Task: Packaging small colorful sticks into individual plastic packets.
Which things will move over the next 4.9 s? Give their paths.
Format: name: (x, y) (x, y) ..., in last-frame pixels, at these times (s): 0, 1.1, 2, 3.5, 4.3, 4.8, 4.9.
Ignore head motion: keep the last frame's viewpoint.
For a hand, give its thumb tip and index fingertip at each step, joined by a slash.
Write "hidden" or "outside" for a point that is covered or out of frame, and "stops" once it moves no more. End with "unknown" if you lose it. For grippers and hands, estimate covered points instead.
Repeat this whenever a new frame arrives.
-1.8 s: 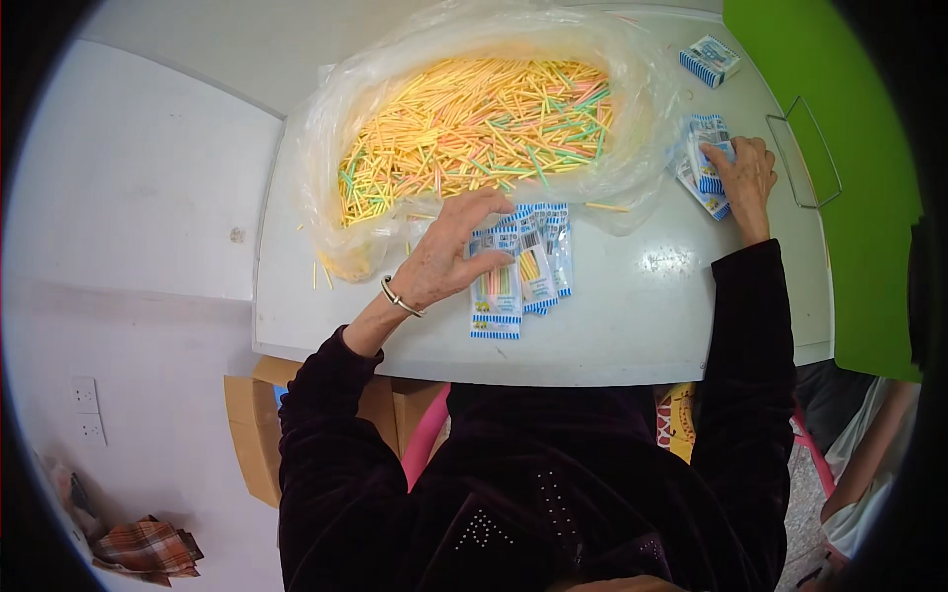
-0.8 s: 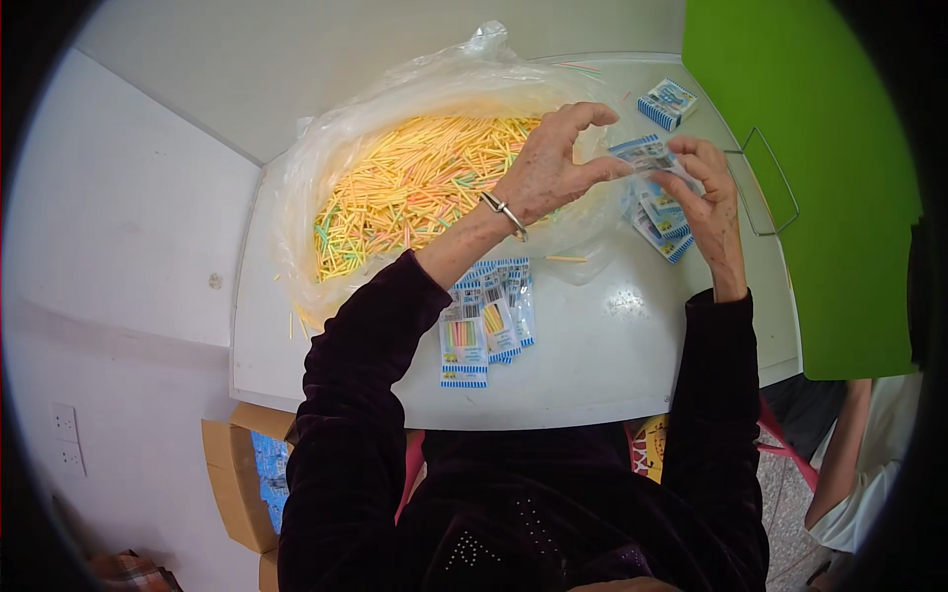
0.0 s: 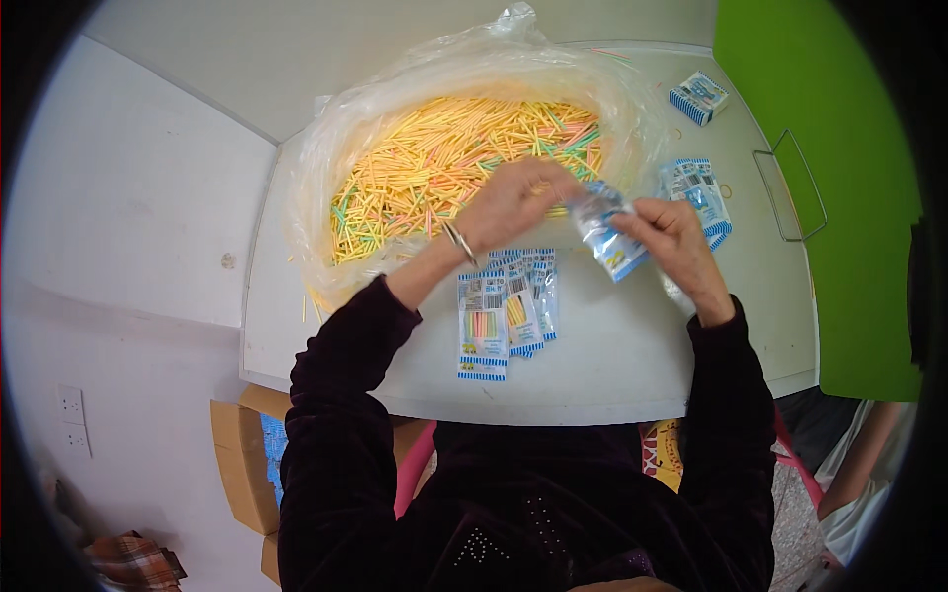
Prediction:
blue and white plastic packet: (607, 231) (642, 190) (543, 80) (580, 188) stops
bunch of yellow sticks: hidden hidden (536, 172) (512, 94) (556, 135) hidden hidden
left hand: (571, 195)/(568, 188) (501, 138)/(497, 129) (544, 142)/(560, 156) (518, 68)/(547, 84) (566, 130)/(578, 122) (570, 156)/(572, 124) (565, 157)/(568, 128)
right hand: (620, 221)/(641, 241) (653, 187)/(680, 216) (547, 79)/(535, 80) (589, 185)/(581, 196) (597, 185)/(581, 192) (587, 195)/(571, 189) (592, 196)/(578, 191)

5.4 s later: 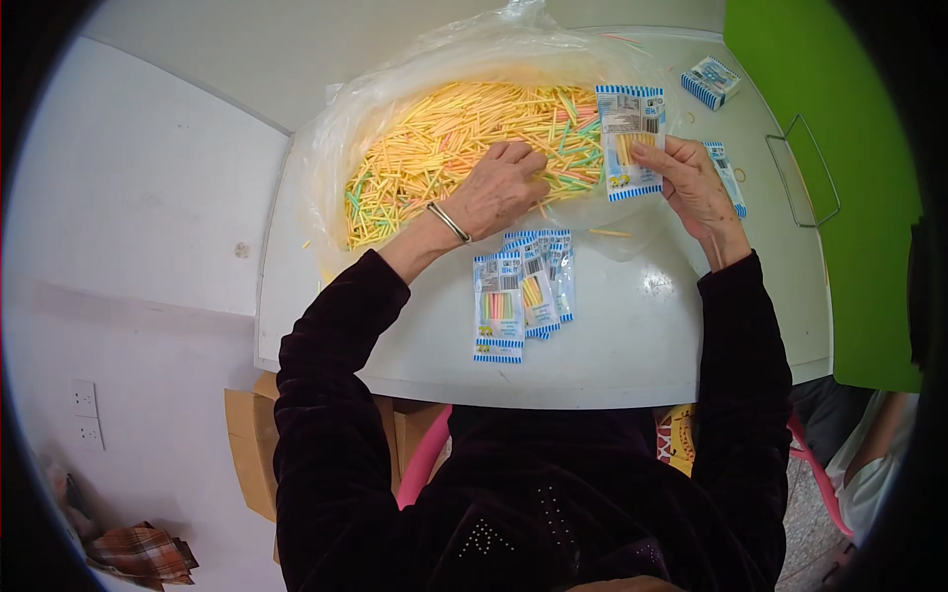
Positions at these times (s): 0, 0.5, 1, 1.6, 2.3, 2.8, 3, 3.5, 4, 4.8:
blue and white plastic packet: (633, 142) (618, 153) (604, 186) (603, 187) (603, 168) (599, 171) (541, 180) (500, 310) stops
blue and white plastic packet: hidden hidden (715, 177) (715, 177) (715, 177) (715, 177) (715, 177) (703, 174) (679, 151) (624, 184)
single green stick: hidden (527, 127) (556, 127) (573, 126) hidden hidden hidden hidden hidden hidden
left hand: (530, 202)/(540, 191) (507, 134)/(504, 125) (519, 124)/(514, 116) (574, 131)/(580, 118) (602, 145)/(607, 114) (609, 154)/(607, 112) (555, 163)/(555, 126) (515, 265)/(523, 232) (599, 168)/(584, 149) (614, 151)/(612, 148)
right hand: (637, 147)/(618, 145) (623, 160)/(609, 161) (612, 186)/(603, 200) (609, 191)/(597, 199) (608, 172)/(590, 177) (608, 172)/(590, 188) (661, 134)/(644, 144) (695, 184)/(714, 182) (690, 157)/(695, 145) (636, 170)/(636, 176)

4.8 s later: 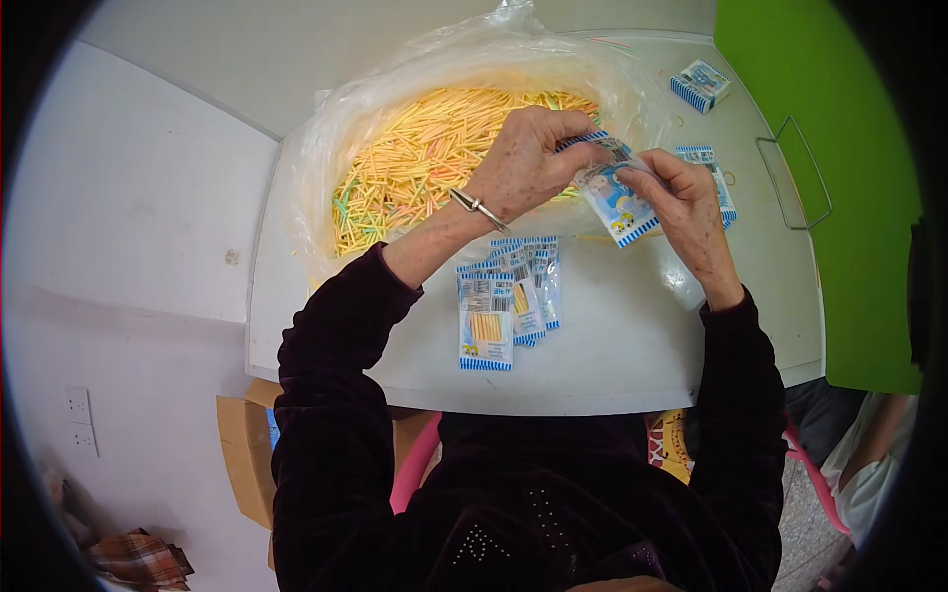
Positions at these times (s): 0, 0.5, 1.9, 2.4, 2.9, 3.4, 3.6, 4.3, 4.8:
blue and white plastic packet: (612, 189) (655, 154) (524, 70) (568, 72) (604, 161) (601, 185) (599, 190) (601, 189) (599, 180)
bunch of multicolored sticks: hidden hidden (537, 147) (519, 133) (517, 121) (496, 95) (516, 92) (556, 124) hidden
left hand: (601, 156)/(600, 153) (567, 166)/(565, 135) (547, 145)/(562, 162) (538, 126)/(549, 137) (533, 116)/(539, 127) (513, 82)/(527, 97) (518, 63)/(545, 85) (573, 124)/(592, 135) (589, 160)/(576, 123)
right hand: (624, 175)/(624, 181) (671, 148)/(666, 164) (539, 74)/(521, 80) (585, 72)/(572, 77) (617, 160)/(610, 175) (613, 181)/(605, 196) (611, 185)/(604, 201) (613, 185)/(598, 190) (614, 177)/(598, 169)

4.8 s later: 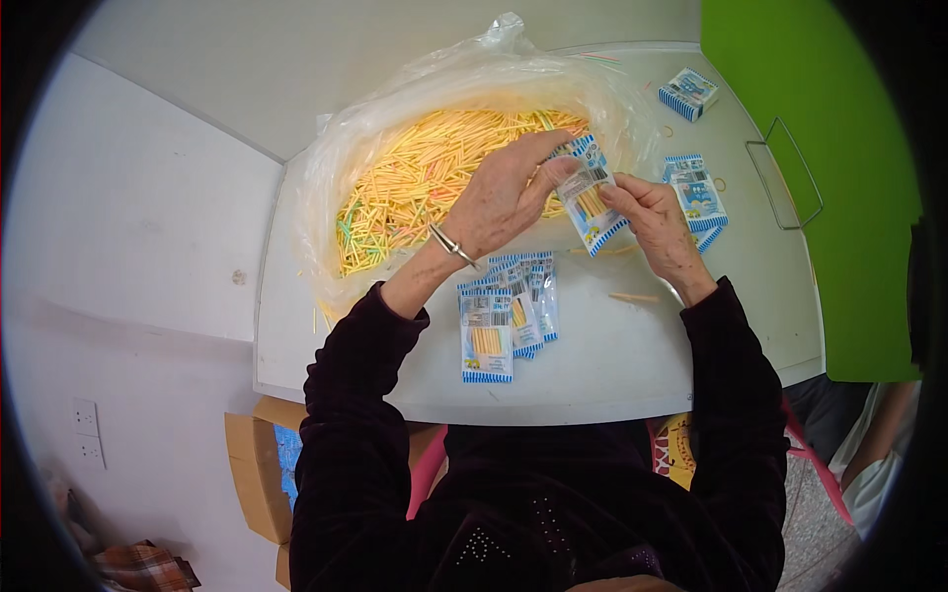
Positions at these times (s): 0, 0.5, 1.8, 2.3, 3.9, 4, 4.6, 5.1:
blue and white plastic packet: (588, 195) (587, 197) (681, 140) (639, 182) (490, 331) stops
blue and white plastic packet: (695, 191) (695, 191) (695, 191) (695, 191) (690, 192) (689, 192) (701, 182) (628, 200)
left hand: (578, 176)/(565, 141) (589, 179)/(584, 149) (628, 310)/(644, 293) (618, 207)/(635, 173) (482, 310)/(478, 282) (480, 313)/(479, 281) (519, 271)/(519, 227) (617, 193)/(599, 159)
right hand: (603, 191)/(588, 185) (597, 204)/(586, 206) (678, 157)/(666, 160) (642, 194)/(638, 207) (696, 177)/(720, 175) (693, 181)/(718, 180) (716, 164)/(721, 167) (646, 176)/(655, 179)

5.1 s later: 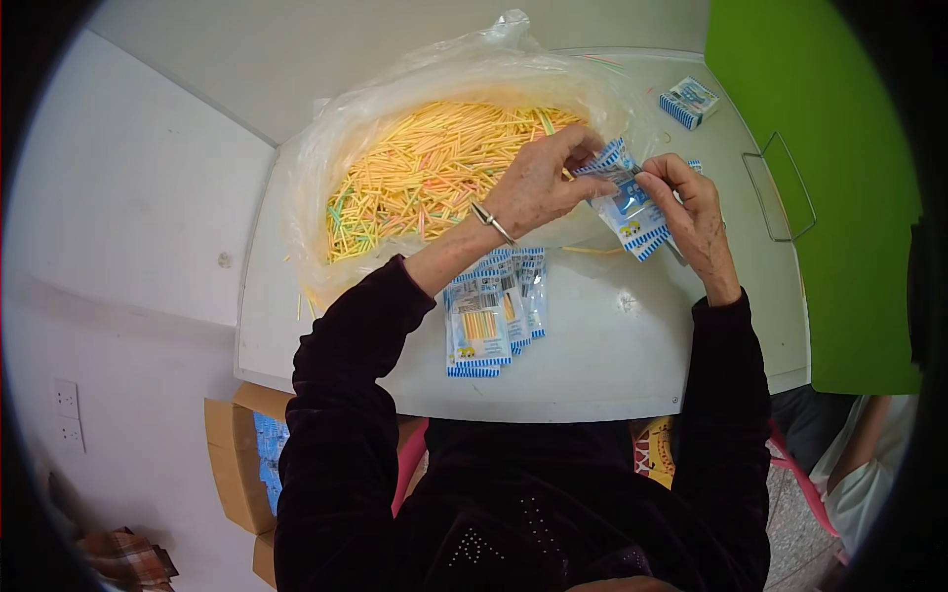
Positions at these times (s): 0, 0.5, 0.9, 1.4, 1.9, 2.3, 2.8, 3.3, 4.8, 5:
blue and white plastic packet: (627, 201) (628, 184) (614, 202) (610, 232) (590, 223) (596, 217) (603, 204) (599, 145) (564, 114) (579, 158)
bunch of yellow sticks: hidden hidden hidden hidden hidden hidden hidden (459, 81) (484, 121) (491, 118)
left hand: (616, 194)/(599, 159) (600, 175)/(599, 163) (589, 188)/(594, 184) (580, 196)/(589, 189) (489, 136)/(480, 130) (478, 143)/(475, 133) (477, 144)/(474, 132) (467, 92)/(469, 100) (497, 118)/(504, 123) (501, 120)/(506, 121)
right hand: (645, 180)/(654, 183) (636, 197)/(643, 180) (632, 206)/(643, 198) (625, 211)/(639, 207) (603, 217)/(608, 231) (607, 206)/(612, 225) (614, 198)/(614, 216) (605, 153)/(587, 159) (579, 117)/(571, 114) (591, 153)/(584, 159)

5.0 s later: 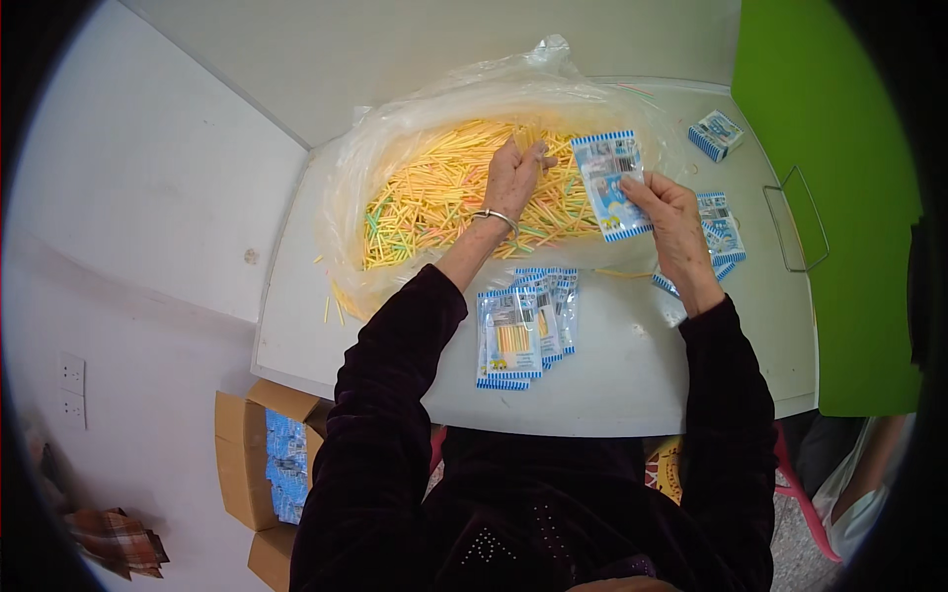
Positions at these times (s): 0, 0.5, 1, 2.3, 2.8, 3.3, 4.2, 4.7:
blue and white plastic packet: (613, 185) (613, 222) (615, 234) (622, 243) (616, 240) (605, 244) (522, 331) (521, 331)
blue and white plastic packet: hidden hidden hidden hidden (699, 240) (699, 240) (672, 266) (670, 271)
bunch of yellow sticks: (529, 141) (545, 131) (570, 150) (582, 181) hidden hidden hidden hidden
left hand: (539, 143)/(542, 144) (555, 113)/(579, 132) (583, 133)/(612, 153) (605, 181)/(616, 180) (610, 223)/(598, 176) (608, 228)/(607, 189) (534, 299)/(541, 266) (673, 245)/(675, 204)
right hand: (626, 181)/(618, 186) (624, 220)/(616, 230) (621, 230)/(616, 242) (624, 238)/(615, 247) (625, 228)/(608, 220) (608, 253)/(593, 243) (689, 251)/(700, 232) (699, 241)/(709, 236)

